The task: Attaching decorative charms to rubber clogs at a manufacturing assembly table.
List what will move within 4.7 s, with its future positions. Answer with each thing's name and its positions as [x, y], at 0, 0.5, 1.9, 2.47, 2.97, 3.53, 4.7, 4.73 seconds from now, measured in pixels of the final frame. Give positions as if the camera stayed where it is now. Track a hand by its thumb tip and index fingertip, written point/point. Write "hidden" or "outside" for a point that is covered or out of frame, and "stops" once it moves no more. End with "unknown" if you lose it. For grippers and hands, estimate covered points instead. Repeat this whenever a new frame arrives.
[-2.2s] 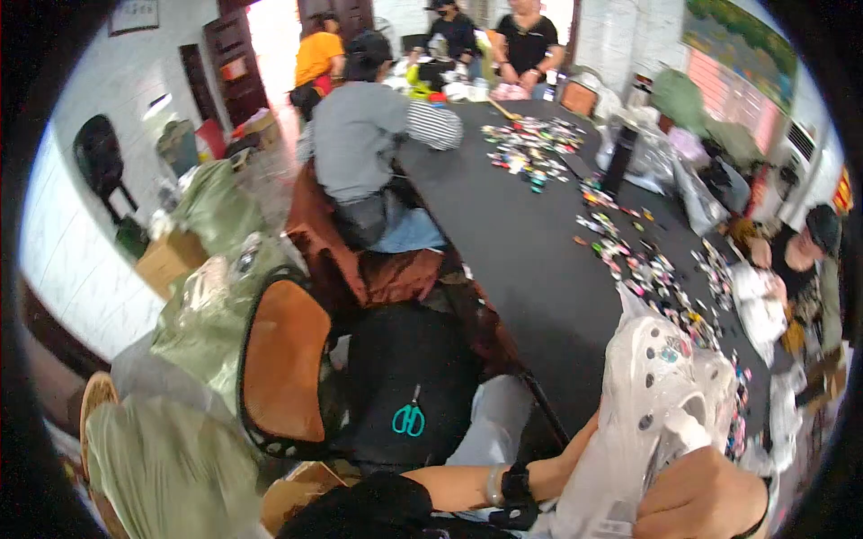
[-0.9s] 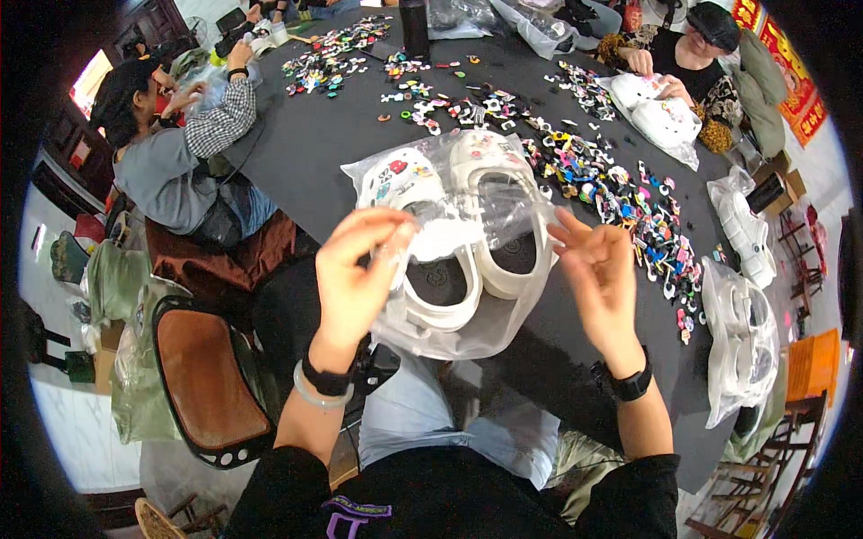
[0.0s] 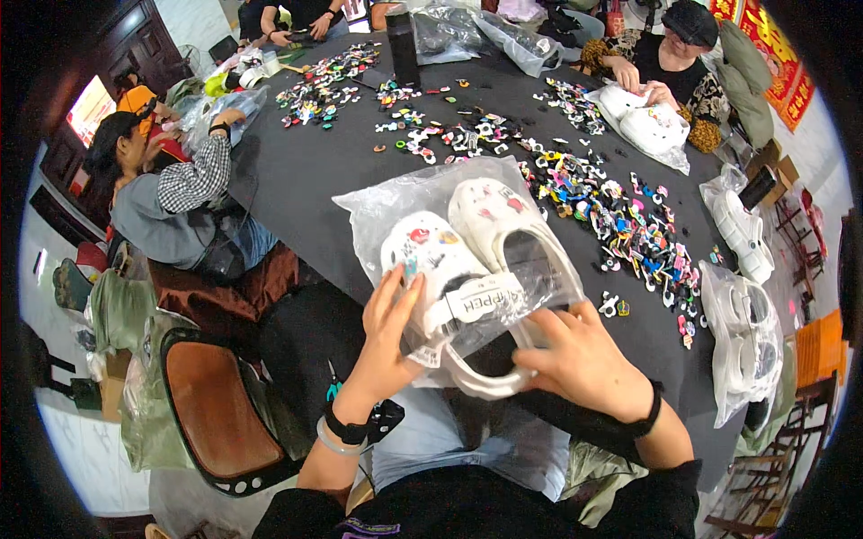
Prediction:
white clog with red, blue and orange charms: [452, 296] [475, 325] [504, 384] [500, 363] [474, 320] [503, 350] [457, 264] [454, 261]
white clog with red heart and pink charms: [512, 249] [530, 270] [562, 318] [554, 295] [521, 260] [542, 281] [532, 225] [531, 224]
translucent plastic shoe bag: [458, 256] [477, 272] [495, 303] [447, 264] [412, 247] [394, 227] [256, 306] [248, 311]
thin clear plastic tie loop: hidden hidden hidden [575, 317] hidden hidden [533, 228] [531, 227]
left hand: [439, 344]/[418, 279] [412, 307]/[433, 282] [445, 211]/[431, 190] [394, 182]/[389, 183] [335, 196]/[325, 199] [310, 215]/[311, 216] [142, 354]/[148, 335] [137, 368]/[135, 350]
right hand: [535, 382]/[524, 363] [544, 434]/[543, 399] [583, 466]/[582, 448] [590, 445]/[584, 425] [571, 393]/[568, 355] [594, 428]/[606, 391] [516, 347]/[533, 315] [511, 347]/[529, 313]

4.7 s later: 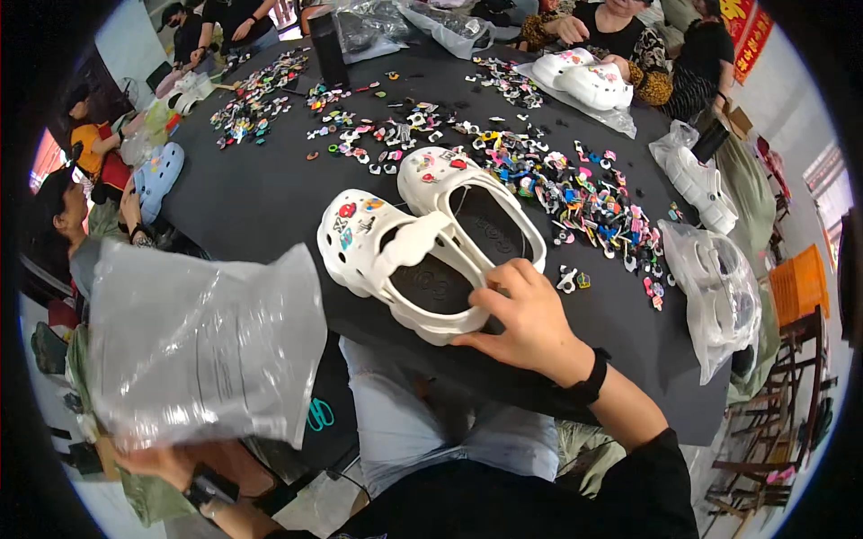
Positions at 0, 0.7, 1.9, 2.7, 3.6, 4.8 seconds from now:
translucent plastic shoe bag: [209, 346] [386, 451] [449, 326] [473, 328] [443, 333] [555, 340]
thin clear plastic tie loop: [469, 216] [473, 242] stops
left hand: [119, 427]/[113, 409] outside [339, 374]/[334, 351] [342, 384]/[356, 370] [341, 398]/[325, 384] [746, 94]/[728, 39]
right hand: [469, 342]/[480, 305] [432, 460]/[413, 367] [579, 381]/[580, 373] [595, 378]/[600, 362] [562, 381]/[569, 358] [600, 425]/[603, 415]

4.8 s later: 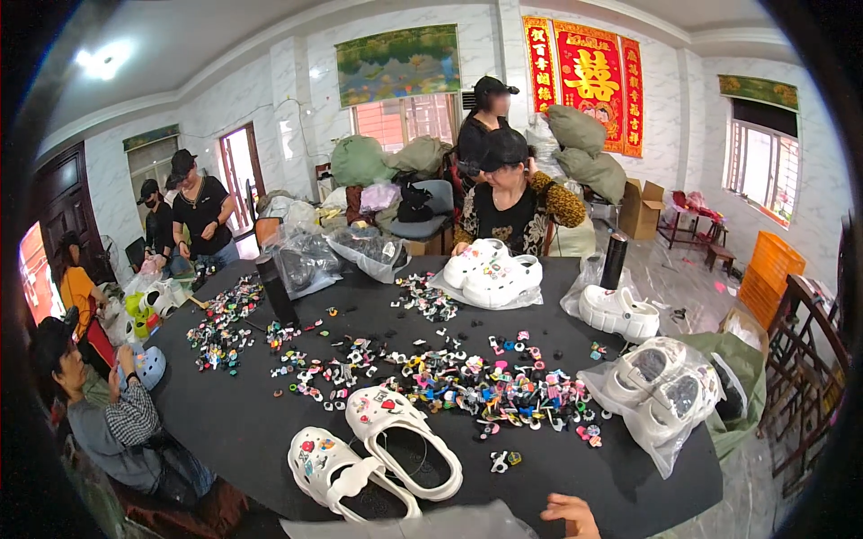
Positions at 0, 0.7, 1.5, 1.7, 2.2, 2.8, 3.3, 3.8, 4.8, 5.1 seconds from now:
translucent plastic shoe bag: [418, 526] [491, 521] outside outside outside outside [533, 493] outside outside outside
left hand: [560, 292]/[532, 253] outside outside outside outside outside outside outside outside outside
right hand: outside [549, 500]/[542, 480] [566, 538]/[549, 495] [552, 531]/[550, 511] [594, 528]/[533, 513] outside [504, 528]/[497, 515] outside outside outside

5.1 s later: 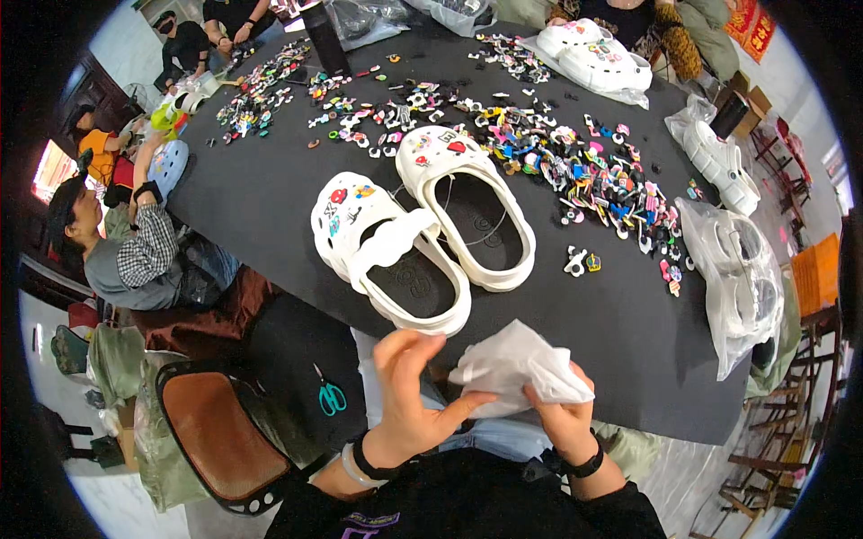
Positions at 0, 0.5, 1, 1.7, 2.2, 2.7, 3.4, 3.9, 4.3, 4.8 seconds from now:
translucent plastic shoe bag: [519, 369] [554, 316] [540, 228] [464, 195] [478, 203] [479, 217] stops
teal-handled scissors: [329, 392] [329, 392] [329, 392] [329, 392] [329, 392] [329, 392] [329, 392] [334, 387] [316, 383] [400, 415]
thin clear plastic tie loop: [475, 232] [475, 232] hidden hidden hidden [477, 261] [477, 324] [478, 331] [498, 308] [481, 326]
left hand: [478, 382]/[438, 350] [518, 360]/[504, 343] [500, 279]/[476, 231] [481, 283]/[469, 209] [490, 319]/[509, 265] [466, 340]/[474, 308] [340, 355]/[337, 346] [348, 400]/[333, 401] [327, 393]/[323, 382] [393, 458]/[420, 389]
right hand: [524, 391]/[527, 363] [532, 364]/[599, 294] [546, 242]/[563, 186] [464, 214]/[465, 178] [472, 206]/[484, 164] [506, 264]/[502, 250] [531, 380]/[536, 349] [528, 364]/[522, 343] [559, 332]/[543, 316] [542, 337]/[527, 328]

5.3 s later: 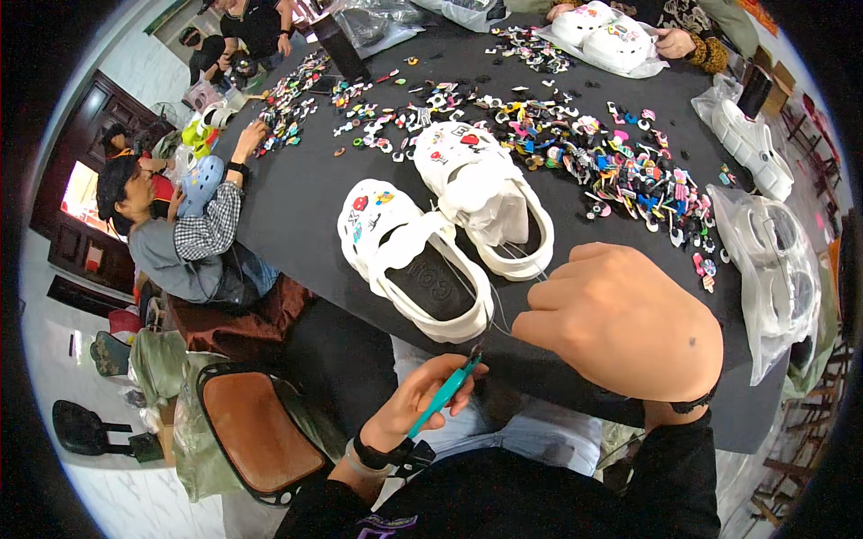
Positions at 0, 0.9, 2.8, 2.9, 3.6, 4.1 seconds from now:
teal-handled scissors: [452, 385] [447, 373] [375, 390] stops
thin clear plastic tie loop: [502, 318] [498, 366] [371, 395] [369, 428] hidden hidden
left hand: [437, 424]/[478, 361] [460, 388]/[470, 364] [359, 422]/[366, 423] [355, 444]/[361, 447] [429, 522]/[431, 522] [437, 365]/[437, 364]
right hand: [551, 339]/[552, 334] [556, 350]/[547, 345] [500, 438]/[421, 412] [522, 430]/[439, 398] [585, 320]/[555, 269] [620, 349]/[574, 293]

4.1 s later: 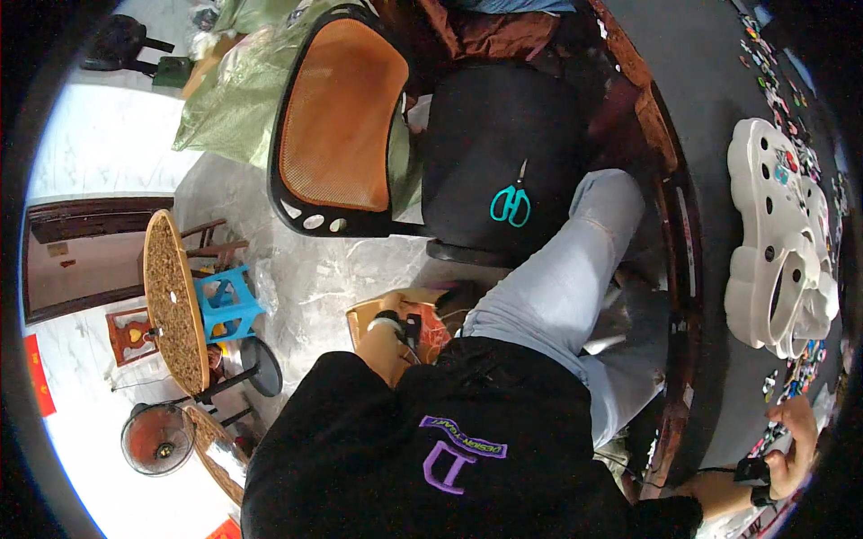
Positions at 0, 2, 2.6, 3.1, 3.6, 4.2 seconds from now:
white clog with red, blue and orange charms: [766, 236] [792, 243] [784, 222] [767, 168] [774, 202] [806, 243]
white clog with red heart and pink charms: [817, 263] [801, 260] [788, 261] [758, 279] [737, 268] [707, 242]
translucent plastic shoe bag: [810, 315] [810, 315] [793, 287] [754, 279] [723, 263] [736, 178]
left hand: [586, 246]/[582, 243] [781, 316]/[810, 301] [770, 340]/[786, 313] [709, 203]/[716, 191] [708, 211]/[731, 198] [756, 185]/[767, 168]
right hand: [770, 470]/[787, 416] [783, 324]/[791, 317] [811, 308]/[816, 286] [727, 384]/[742, 341] [684, 383]/[702, 349] [816, 311]/[823, 293]

